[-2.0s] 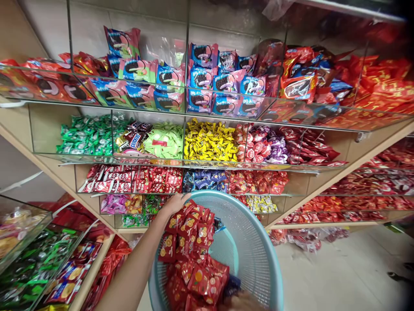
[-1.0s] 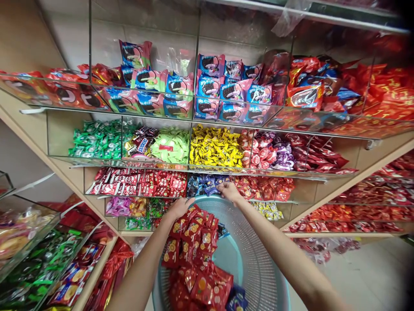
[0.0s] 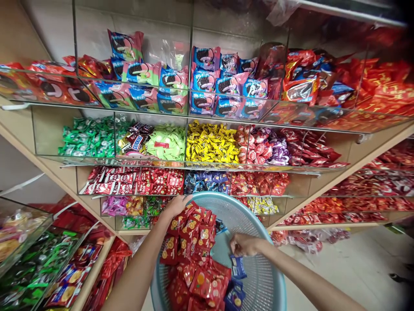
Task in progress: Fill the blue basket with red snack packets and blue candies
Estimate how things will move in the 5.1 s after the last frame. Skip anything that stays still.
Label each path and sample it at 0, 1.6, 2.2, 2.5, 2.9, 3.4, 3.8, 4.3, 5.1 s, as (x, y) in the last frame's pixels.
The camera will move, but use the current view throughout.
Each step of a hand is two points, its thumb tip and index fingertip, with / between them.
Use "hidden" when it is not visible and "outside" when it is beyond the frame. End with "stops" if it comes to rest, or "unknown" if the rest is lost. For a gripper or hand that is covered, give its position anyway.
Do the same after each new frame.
small blue wrapped candy: hidden (221, 194) (228, 217) (225, 219) stops
dark blue snack packet: hidden hidden hidden hidden hidden hidden (223, 183) (240, 258) (241, 268)
right hand: (239, 256)/(235, 259) (224, 198)/(226, 202) (230, 216)/(233, 219) (230, 215)/(231, 219) (226, 204)/(228, 212) unknown

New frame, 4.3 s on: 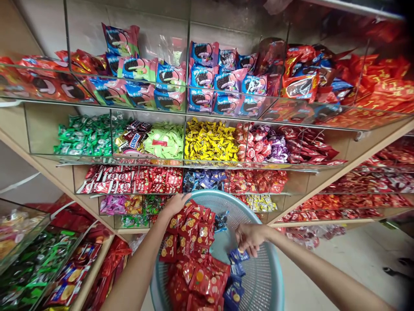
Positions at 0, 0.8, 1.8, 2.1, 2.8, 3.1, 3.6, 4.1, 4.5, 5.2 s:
dark blue snack packet: (239, 255) (239, 265) (239, 265) (239, 265) (239, 265) (239, 265) (239, 265) hidden hidden hidden
dark blue snack packet: hidden hidden hidden hidden hidden hidden (213, 180) (242, 262) (243, 277) (240, 268)
right hand: (237, 253)/(242, 250) (232, 244)/(231, 237) (204, 182)/(205, 180) (204, 184)/(205, 184) (204, 185)/(201, 182) (206, 182)/(205, 185) (215, 179)/(212, 180) (242, 253)/(238, 253) (242, 271)/(237, 268) (195, 182)/(200, 187)

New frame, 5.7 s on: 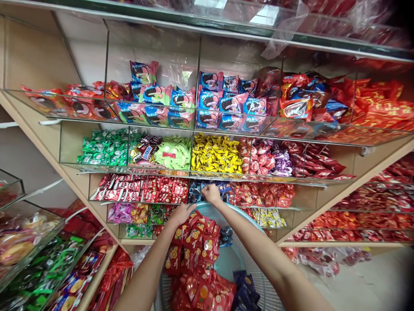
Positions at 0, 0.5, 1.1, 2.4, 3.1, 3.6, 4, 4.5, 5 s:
bunch of blue wrapped candies: (203, 194) (223, 226) (236, 245) (235, 239) hidden hidden hidden hidden hidden
bunch of blue wrapped candies: hidden hidden hidden hidden hidden (205, 188) (213, 188) (228, 220) (227, 223)
right hand: (203, 189)/(203, 194) (228, 224)/(231, 229) (246, 244)/(245, 245) (245, 241)/(240, 239) (203, 194)/(200, 196) (209, 191)/(206, 192) (214, 190)/(211, 191) (236, 219)/(235, 223) (231, 219)/(230, 224)

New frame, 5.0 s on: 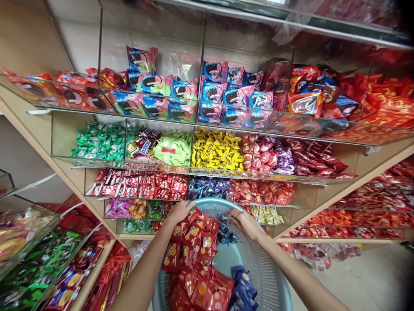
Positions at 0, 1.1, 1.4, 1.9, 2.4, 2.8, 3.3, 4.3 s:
light blue plastic basket: (222, 270) (222, 269) (222, 270) (221, 269) (219, 258) (218, 253) (213, 250) (214, 254)
bunch of blue wrapped candies: hidden (196, 197) (201, 194) (230, 223) (227, 229) hidden hidden hidden
left hand: (195, 202)/(191, 208) (195, 203)/(191, 209) (195, 202)/(191, 207) (195, 202)/(191, 209) (194, 202)/(190, 209) (194, 203)/(189, 210) (194, 207)/(188, 215) (190, 207)/(186, 217)
right hand: (230, 216)/(230, 221) (196, 195)/(198, 197) (200, 193)/(203, 196) (235, 219)/(239, 224) (234, 224)/(239, 229) (241, 210)/(240, 214) (242, 216)/(241, 218) (240, 215)/(240, 218)

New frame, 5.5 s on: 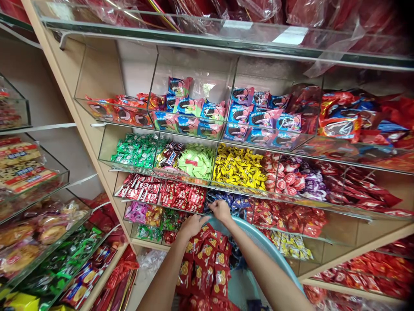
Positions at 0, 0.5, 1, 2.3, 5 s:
light blue plastic basket: (234, 283) (238, 289) (237, 289) (238, 295) (240, 296)
bunch of blue wrapped candies: (210, 206) (236, 223) hidden hidden hidden
right hand: (209, 203)/(213, 210) (242, 225)/(242, 232) unknown

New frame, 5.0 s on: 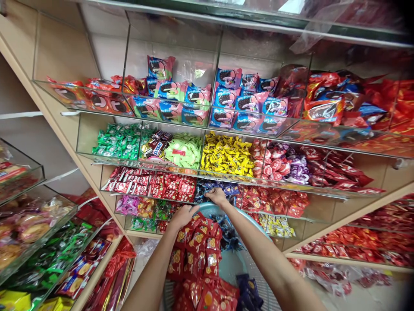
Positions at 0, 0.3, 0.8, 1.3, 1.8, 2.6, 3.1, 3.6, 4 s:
bunch of blue wrapped candies: hidden (208, 196) (234, 209) (231, 224) hidden hidden hidden hidden hidden
bunch of blue wrapped candies: hidden hidden hidden hidden hidden (199, 187) (214, 193) (231, 231) (232, 256)

